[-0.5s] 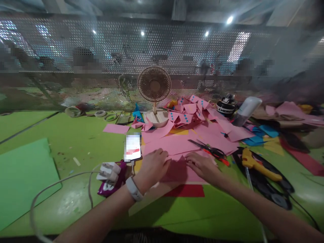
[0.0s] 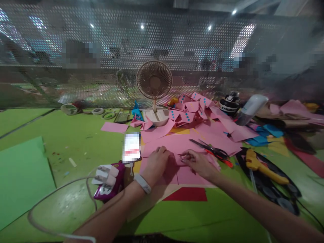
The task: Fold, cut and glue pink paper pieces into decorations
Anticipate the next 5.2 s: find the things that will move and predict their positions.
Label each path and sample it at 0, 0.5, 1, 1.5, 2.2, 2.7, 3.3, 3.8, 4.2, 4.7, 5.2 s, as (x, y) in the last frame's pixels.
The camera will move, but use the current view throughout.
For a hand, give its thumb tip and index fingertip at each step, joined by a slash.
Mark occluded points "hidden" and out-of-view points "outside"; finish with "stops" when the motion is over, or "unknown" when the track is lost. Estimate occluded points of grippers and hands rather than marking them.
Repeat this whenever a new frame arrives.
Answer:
folded pink paper piece: (176, 158) (177, 159) (176, 159) (176, 159) (178, 159) (178, 158) (178, 158) (178, 158) (178, 157) (179, 157) (183, 157)
left hand: (169, 158)/(172, 158) (168, 158)/(171, 158) (167, 156)/(169, 157) (170, 159)/(170, 158) (179, 180)/(177, 162) (185, 185)/(181, 160) (184, 183)/(180, 161) (185, 183)/(180, 162) (185, 184)/(179, 162) (187, 186)/(180, 162) (189, 188)/(181, 164)
right hand: (183, 159)/(182, 159) (189, 164)/(181, 161) (184, 163)/(184, 166) (183, 158)/(185, 163) (184, 156)/(184, 160) (187, 159)/(182, 157) (184, 171)/(179, 160) (183, 173)/(178, 161) (182, 174)/(179, 160) (183, 174)/(180, 160) (191, 160)/(193, 163)

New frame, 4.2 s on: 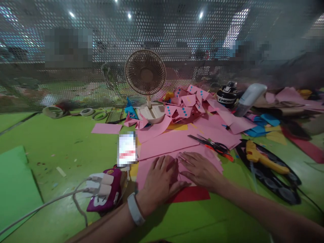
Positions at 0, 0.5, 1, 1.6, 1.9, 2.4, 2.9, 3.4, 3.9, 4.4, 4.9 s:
folded pink paper piece: (177, 157) (178, 155) (182, 156) (182, 155) (182, 156) (184, 156) (181, 157) (177, 158) (174, 159) (169, 160) (171, 160)
left hand: (187, 185)/(179, 162) (189, 186)/(180, 161) (190, 189)/(181, 163) (192, 189)/(182, 167) (190, 186)/(183, 168) (189, 162)/(176, 169) (180, 164)/(167, 171) (165, 165)/(167, 152) (165, 166)/(166, 153) (161, 165)/(166, 158) (172, 181)/(171, 167)
right hand: (183, 173)/(178, 159) (184, 174)/(180, 158) (191, 158)/(193, 160) (190, 161)/(197, 163) (185, 161)/(194, 162) (184, 162)/(194, 163) (185, 162)/(194, 163) (184, 168)/(194, 169) (181, 175)/(186, 178) (172, 165)/(176, 169) (175, 162)/(173, 162)

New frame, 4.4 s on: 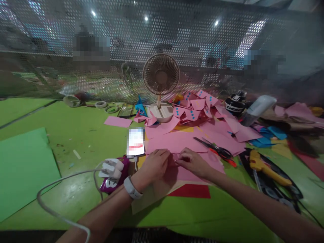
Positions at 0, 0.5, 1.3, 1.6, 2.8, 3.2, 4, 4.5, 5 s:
left hand: (167, 159)/(172, 154) (176, 176)/(175, 163) (179, 173)/(177, 161) (175, 173)/(175, 167) (182, 189)/(178, 162) (184, 191)/(178, 162) (184, 191)/(177, 161) (180, 193)/(173, 162) (178, 194)/(170, 163)
right hand: (177, 161)/(180, 165) (179, 159)/(178, 159) (182, 164)/(179, 165) (182, 166)/(180, 167) (185, 163)/(182, 163) (185, 162)/(183, 163) (181, 175)/(180, 170) (183, 174)/(178, 164) (179, 164)/(181, 166)

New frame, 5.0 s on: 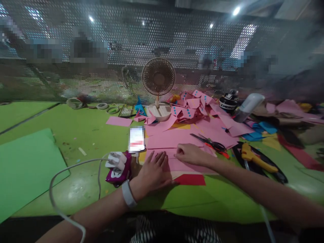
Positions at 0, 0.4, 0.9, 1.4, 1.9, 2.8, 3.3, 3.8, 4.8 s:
folded pink paper piece: (172, 153) (170, 153) (172, 152) (173, 153) (172, 153) (177, 136) (176, 139) (176, 153) (184, 159)
left hand: (176, 182)/(169, 156) (175, 181)/(169, 157) (177, 179)/(169, 158) (176, 157)/(167, 166) (165, 159)/(158, 165) (169, 133)/(165, 144) (167, 136)/(166, 134) (193, 201)/(195, 201) (181, 163)/(186, 155)
right hand: (176, 157)/(178, 159) (171, 161)/(179, 163) (176, 159)/(184, 161) (176, 159)/(185, 162) (175, 160)/(185, 162) (186, 141)/(186, 141) (189, 144)/(184, 137) (192, 148)/(186, 148) (190, 147)/(189, 149)

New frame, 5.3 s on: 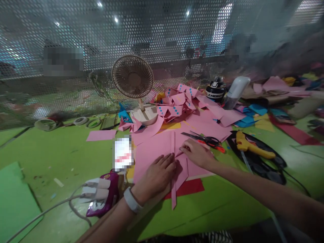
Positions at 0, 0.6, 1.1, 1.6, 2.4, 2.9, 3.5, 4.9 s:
left hand: (174, 174)/(180, 164) (188, 180)/(182, 157) (188, 177)/(183, 154) (187, 174)/(182, 155) (188, 173)/(183, 156) (188, 176)/(182, 160) (187, 176)/(182, 160) (182, 156)/(173, 158)
right hand: (182, 147)/(183, 151) (182, 148)/(184, 151) (185, 149)/(180, 146) (183, 160)/(179, 150) (182, 164)/(180, 151) (183, 151)/(191, 155) (186, 153)/(193, 154) (186, 154)/(193, 154)

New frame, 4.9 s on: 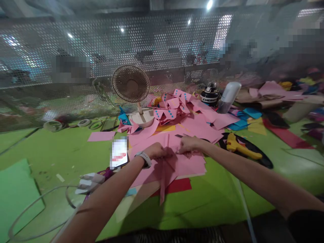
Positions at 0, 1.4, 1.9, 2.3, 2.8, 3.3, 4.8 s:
folded pink paper piece: (168, 163) (166, 156) (165, 164) (165, 164) (163, 164) (163, 163) (158, 164)
left hand: (173, 157)/(165, 158) (169, 180)/(170, 171) (160, 172)/(159, 169) (163, 176)/(160, 169) (161, 174)/(160, 166) (153, 162)/(156, 165) (154, 166)/(155, 164)
right hand: (177, 155)/(184, 155) (175, 149)/(180, 150) (173, 162)/(176, 166) (173, 166)/(176, 171) (165, 161)/(163, 160) (169, 159)/(164, 160) (160, 163)/(161, 164)

